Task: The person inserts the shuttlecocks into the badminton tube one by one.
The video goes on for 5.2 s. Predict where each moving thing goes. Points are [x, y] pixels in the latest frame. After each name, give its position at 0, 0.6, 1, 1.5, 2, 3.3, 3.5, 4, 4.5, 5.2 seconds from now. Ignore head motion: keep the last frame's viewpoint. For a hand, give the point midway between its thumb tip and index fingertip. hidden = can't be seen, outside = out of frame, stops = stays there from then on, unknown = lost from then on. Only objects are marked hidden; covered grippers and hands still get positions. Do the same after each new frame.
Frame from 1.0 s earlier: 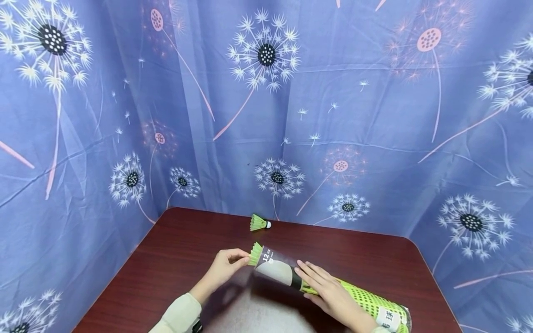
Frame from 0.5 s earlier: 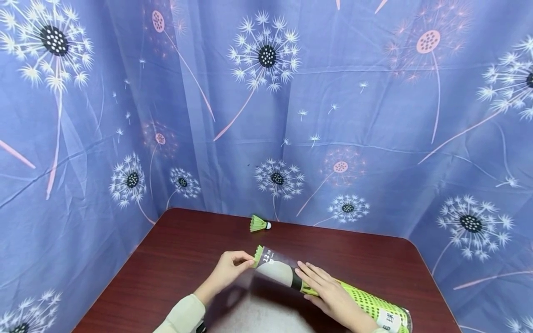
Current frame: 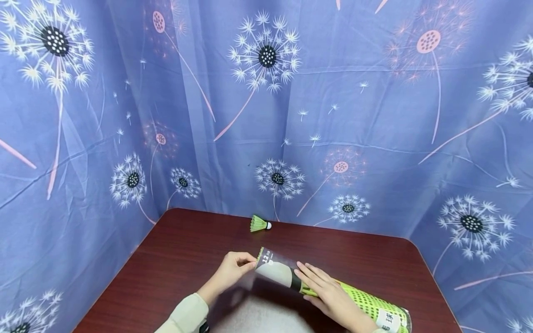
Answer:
green shuttlecock: [260, 224] [260, 224] [260, 224] [260, 224] [260, 224] [260, 231] [259, 233] [254, 236] [250, 239] [243, 243]
left hand: [260, 265] [256, 254] [250, 241] [247, 231] [255, 226] [255, 231] [253, 233] [248, 236] [243, 239] [235, 244]

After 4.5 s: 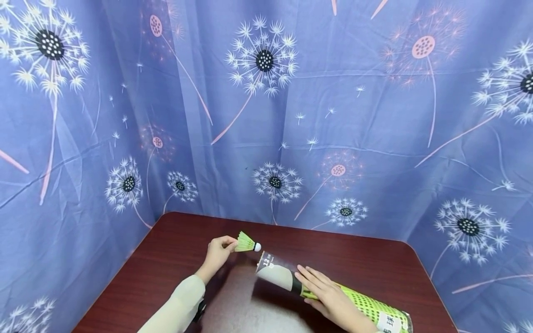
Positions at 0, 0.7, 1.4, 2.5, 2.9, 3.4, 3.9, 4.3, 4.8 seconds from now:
green shuttlecock: [247, 243] [240, 247] [248, 258] [256, 261] [258, 261] [260, 261] hidden hidden hidden
left hand: [241, 243] [232, 248] [242, 260] [253, 264] [256, 265] [260, 268] [261, 269] [257, 262] [246, 264]
right hand: [304, 288] [304, 288] [301, 288] [302, 289] [302, 289] [303, 290] [302, 290] [303, 288] [308, 277]

